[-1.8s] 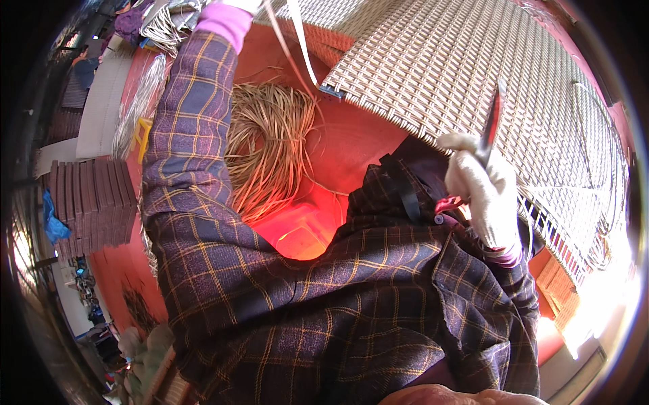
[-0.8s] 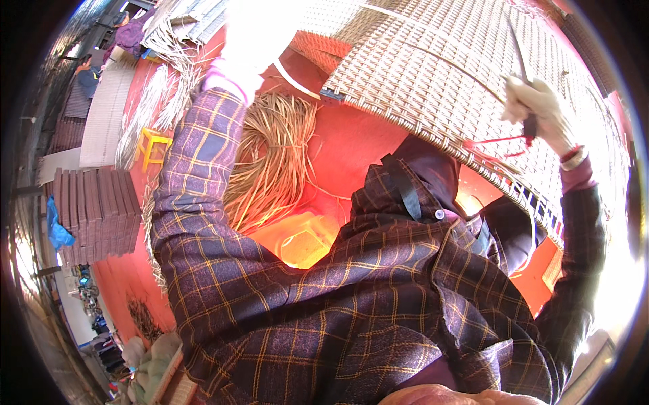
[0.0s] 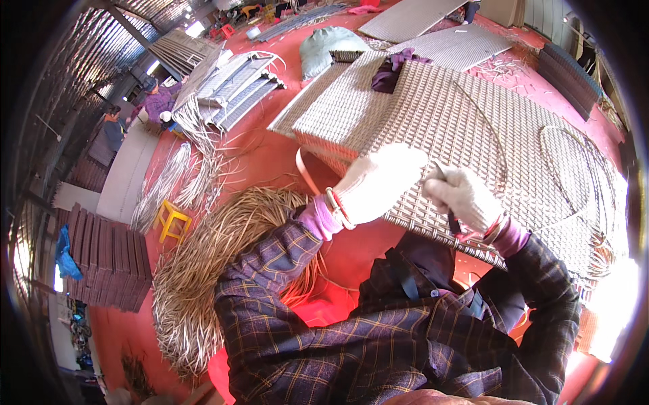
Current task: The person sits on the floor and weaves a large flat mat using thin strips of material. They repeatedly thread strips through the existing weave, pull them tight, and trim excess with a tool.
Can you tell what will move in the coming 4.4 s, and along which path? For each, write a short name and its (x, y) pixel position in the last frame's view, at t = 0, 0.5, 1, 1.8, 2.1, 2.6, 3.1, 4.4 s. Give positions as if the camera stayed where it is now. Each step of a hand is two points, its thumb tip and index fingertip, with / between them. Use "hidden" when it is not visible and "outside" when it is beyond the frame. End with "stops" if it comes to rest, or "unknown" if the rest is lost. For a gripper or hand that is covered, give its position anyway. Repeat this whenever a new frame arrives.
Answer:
metal weaving tool with red cord: (446, 192) (516, 183) (450, 194) (468, 168) (453, 189) (431, 199) (418, 258) (357, 213)
long beige weaving strip: (302, 167) (330, 144) (409, 189) (391, 179) (381, 186) (399, 198) (325, 168) (331, 184)
left hand: (410, 178)/(420, 169) (277, 143)/(275, 144) (386, 192)/(394, 187) (355, 168)/(363, 160) (348, 167)/(358, 156) (388, 207)/(393, 198) (319, 180)/(325, 176) (334, 192)/(338, 188)
right hand: (430, 183)/(427, 197) (505, 180)/(505, 188) (436, 194)/(436, 204) (451, 155)/(441, 156) (432, 189)/(422, 192) (412, 204)/(413, 211) (421, 275)/(414, 279) (365, 221)/(359, 229)

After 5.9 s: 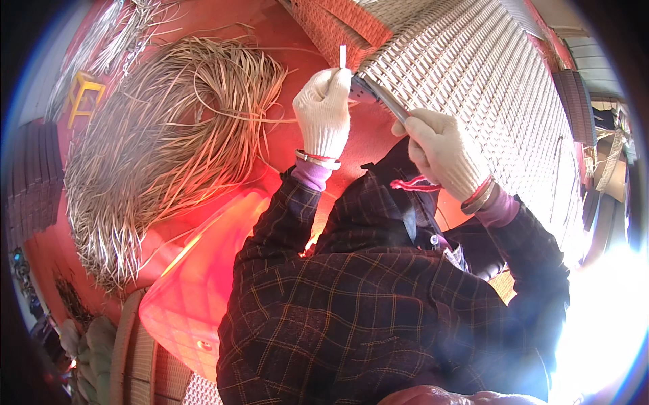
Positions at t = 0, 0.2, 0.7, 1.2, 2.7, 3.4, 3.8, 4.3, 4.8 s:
metal weaving tool with red cord: (393, 106) (393, 106) (395, 100) (390, 99) (392, 90) (391, 99) (392, 101) (404, 117) (402, 121)
long beige weaving strip: (343, 60) (344, 60) (343, 61) (342, 60) (346, 67) (348, 66) (349, 67) (352, 65) (314, 79)
left hand: (344, 73)/(348, 78) (345, 73)/(349, 77) (345, 74)/(350, 77) (344, 75)/(350, 76) (334, 71)/(333, 67) (334, 72)/(339, 69) (335, 71)/(340, 68) (334, 60)/(343, 56) (335, 62)/(344, 56)
right hand: (410, 124)/(400, 138) (408, 123)/(396, 136) (409, 113)/(414, 116) (403, 112)/(397, 127) (404, 104)/(409, 114) (406, 114)/(398, 127) (409, 119)/(398, 130) (418, 140)/(405, 149) (418, 144)/(404, 152)

